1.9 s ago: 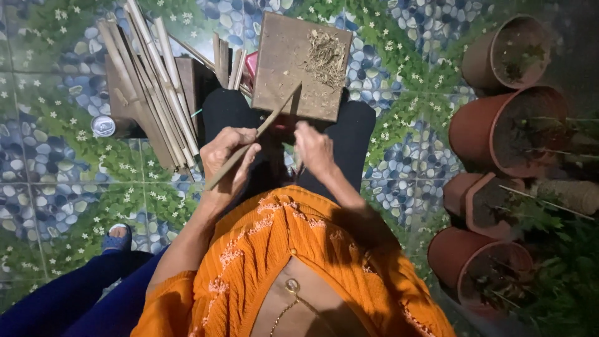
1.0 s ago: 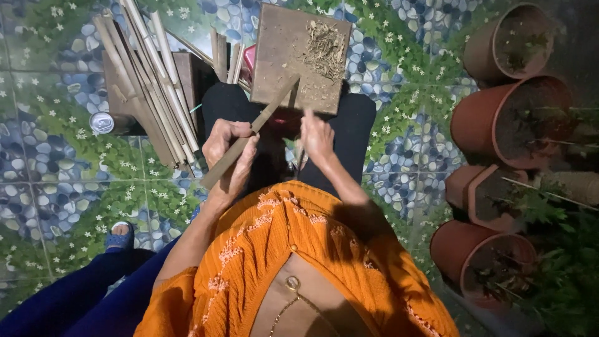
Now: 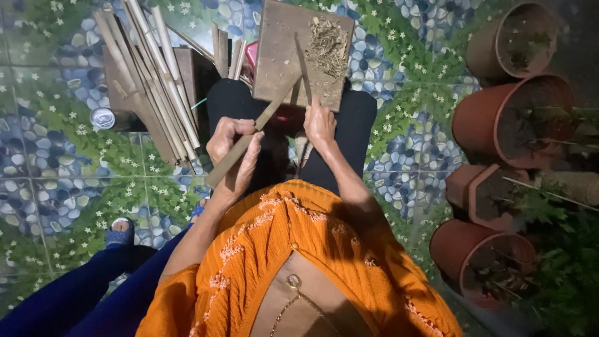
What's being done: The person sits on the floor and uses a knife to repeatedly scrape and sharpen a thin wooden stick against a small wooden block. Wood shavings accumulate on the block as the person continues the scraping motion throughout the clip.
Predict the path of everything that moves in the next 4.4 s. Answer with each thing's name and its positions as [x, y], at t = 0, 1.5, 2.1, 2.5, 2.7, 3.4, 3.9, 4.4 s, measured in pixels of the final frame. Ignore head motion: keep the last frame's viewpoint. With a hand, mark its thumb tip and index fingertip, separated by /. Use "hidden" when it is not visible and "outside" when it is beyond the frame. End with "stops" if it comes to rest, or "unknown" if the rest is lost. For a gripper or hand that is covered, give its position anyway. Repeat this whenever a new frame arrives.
broad dark-bladed knife: [306, 80] [301, 79] [301, 76] [269, 116] [292, 87] [277, 114] [304, 76] [289, 83]
right hand: [309, 107]/[314, 98] [307, 108]/[313, 100] [306, 109]/[314, 102] [288, 143]/[287, 135] [303, 119]/[306, 115] [291, 136]/[291, 129] [310, 105]/[316, 95] [284, 114]/[285, 123]

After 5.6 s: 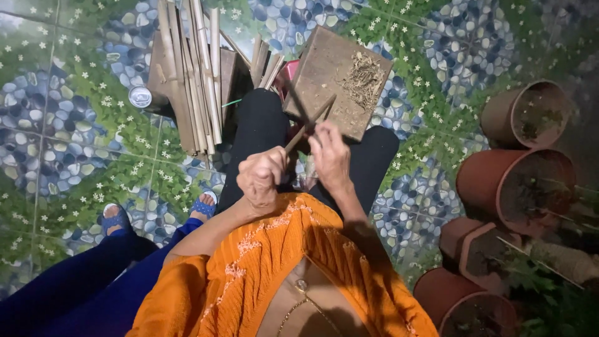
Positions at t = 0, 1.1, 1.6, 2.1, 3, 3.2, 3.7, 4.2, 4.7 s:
thin flat wooden stick: [295, 140] [291, 139] [290, 137] [293, 138] [305, 141] [305, 142] [318, 149] [307, 141] [292, 139]
broad dark-bladed knife: [303, 115] [331, 100] [301, 134] [308, 132] [303, 130] [335, 112] [313, 137] [335, 116] [336, 107]
left hand: [258, 170]/[279, 184] [245, 163]/[267, 178] [242, 159]/[266, 174] [251, 163]/[272, 177] [277, 182]/[283, 196] [277, 185]/[281, 197] [318, 228]/[299, 220] [291, 199]/[280, 204] [251, 158]/[265, 182]
right hand: [309, 136]/[312, 128] [334, 131]/[339, 130] [312, 155]/[312, 151] [315, 151]/[317, 147] [322, 155]/[320, 149] [340, 134]/[345, 134] [333, 151]/[329, 148] [336, 136]/[340, 135] [343, 135]/[346, 126]

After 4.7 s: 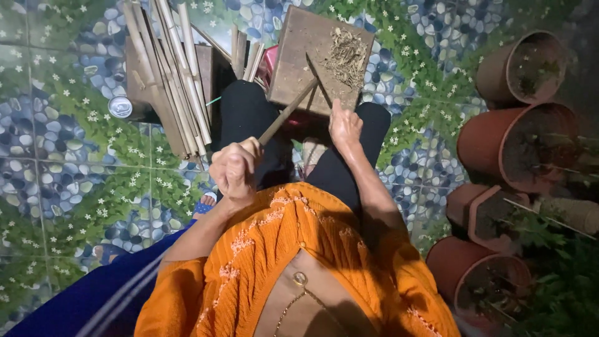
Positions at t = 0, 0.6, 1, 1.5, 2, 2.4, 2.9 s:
thin flat wooden stick: [274, 128] [265, 124] [269, 120] [276, 126] [286, 125] [292, 124] [288, 119]
broad dark-bladed knife: [322, 88] [316, 87] [286, 114] [316, 86] [317, 79] [299, 90] [316, 80]
left hand: [235, 154]/[254, 176] [208, 142]/[232, 158] [208, 139]/[234, 153] [227, 178]/[242, 182] [243, 173]/[275, 174] [268, 173]/[291, 168] [274, 142]/[285, 150]
right hand: [333, 116]/[336, 106] [322, 116]/[325, 112] [295, 136]/[297, 131] [315, 120]/[320, 118] [315, 113]/[318, 104] [299, 121]/[302, 116] [295, 105]/[301, 107]

